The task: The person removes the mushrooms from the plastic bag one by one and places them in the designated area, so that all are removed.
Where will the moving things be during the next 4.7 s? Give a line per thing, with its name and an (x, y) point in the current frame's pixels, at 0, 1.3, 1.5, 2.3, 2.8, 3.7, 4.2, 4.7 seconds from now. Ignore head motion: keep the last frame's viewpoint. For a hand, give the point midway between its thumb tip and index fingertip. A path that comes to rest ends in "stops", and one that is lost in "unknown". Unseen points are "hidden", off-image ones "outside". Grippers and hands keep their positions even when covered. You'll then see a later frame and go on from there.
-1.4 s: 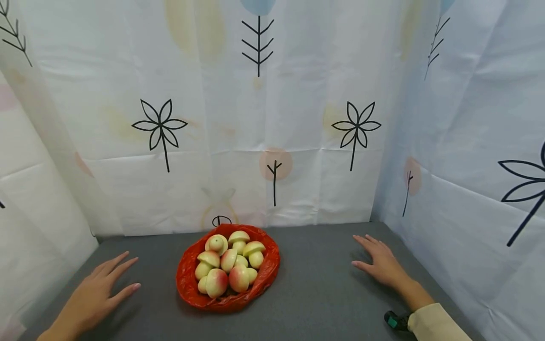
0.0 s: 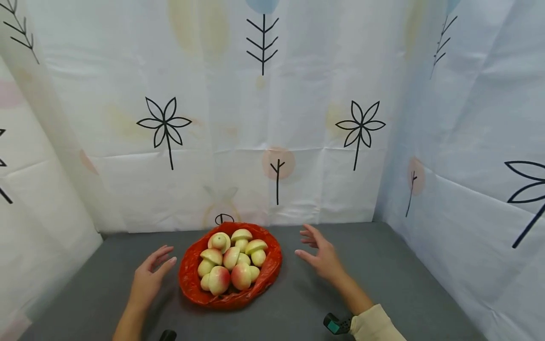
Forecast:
red-capped toy mushroom: (244, 276) (244, 276) (244, 275) (243, 276) (244, 273) (257, 253) (276, 242) (288, 239)
left hand: (171, 253) (193, 271) stops
right hand: (298, 240) (244, 269) (241, 273) (241, 276) (242, 272) (256, 254) (275, 242) (287, 239)

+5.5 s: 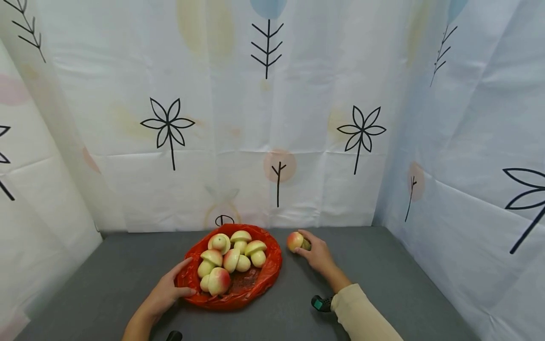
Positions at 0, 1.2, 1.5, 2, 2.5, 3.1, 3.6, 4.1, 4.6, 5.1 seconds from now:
red-capped toy mushroom: (297, 242) (291, 232) stops
right hand: (296, 242) (289, 234) (288, 233) (286, 224) (271, 221) (258, 237) (250, 251) (250, 257) (251, 256) (253, 250)

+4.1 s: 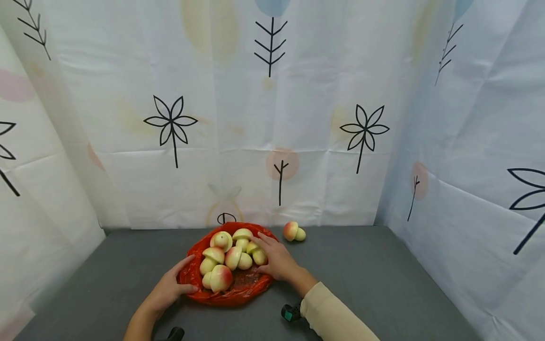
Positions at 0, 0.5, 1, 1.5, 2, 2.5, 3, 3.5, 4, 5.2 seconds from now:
cream toy mushroom: (257, 253) (257, 253) (259, 247) (276, 227) (294, 227) (310, 232) (318, 236) stops
right hand: (252, 255) (252, 254) (255, 248) (274, 230) (292, 229) (307, 234) (316, 239) (315, 235) (314, 235) (299, 226)

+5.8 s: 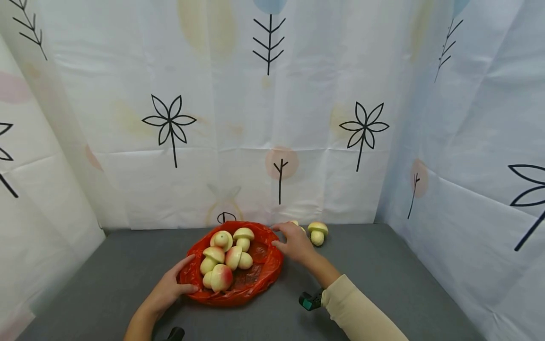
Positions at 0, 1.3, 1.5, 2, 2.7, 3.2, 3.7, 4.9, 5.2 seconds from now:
red-capped toy mushroom: (238, 259) (238, 259) (237, 259) (237, 257) (250, 236) (270, 220) (293, 213) (335, 224) (339, 228)
right hand: (270, 237) (234, 259) (233, 261) (235, 258) (247, 238) (267, 221) (291, 214) (334, 224) (339, 227)

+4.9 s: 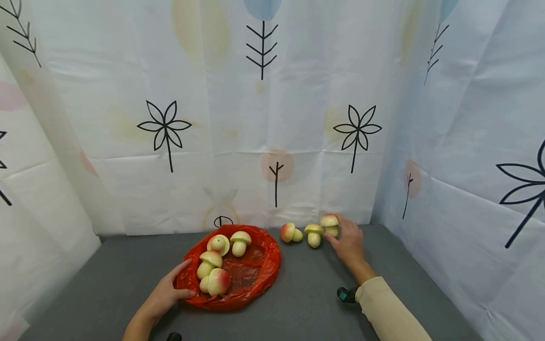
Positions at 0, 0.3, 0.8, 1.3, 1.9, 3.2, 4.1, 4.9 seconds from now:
red-capped toy mushroom: (330, 225) (335, 229) (335, 234) stops
right hand: (330, 226) (335, 228) (335, 233) (334, 233) (333, 225) (269, 216) (235, 241) (231, 254)

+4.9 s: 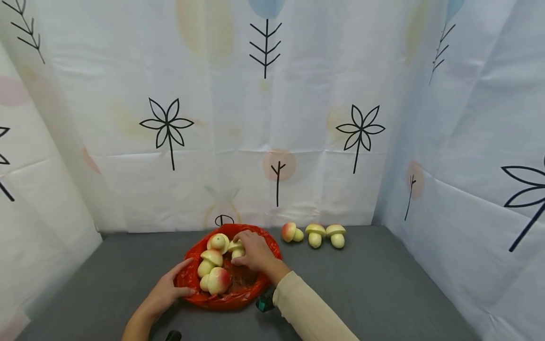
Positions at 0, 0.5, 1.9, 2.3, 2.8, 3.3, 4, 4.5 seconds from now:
cream toy mushroom: (238, 249) (236, 251) (262, 240) (281, 231) (311, 217) (335, 215) (354, 224) (356, 231)
right hand: (231, 253) (232, 256) (257, 242) (278, 231) (308, 220) (333, 218) (352, 225) (355, 232)

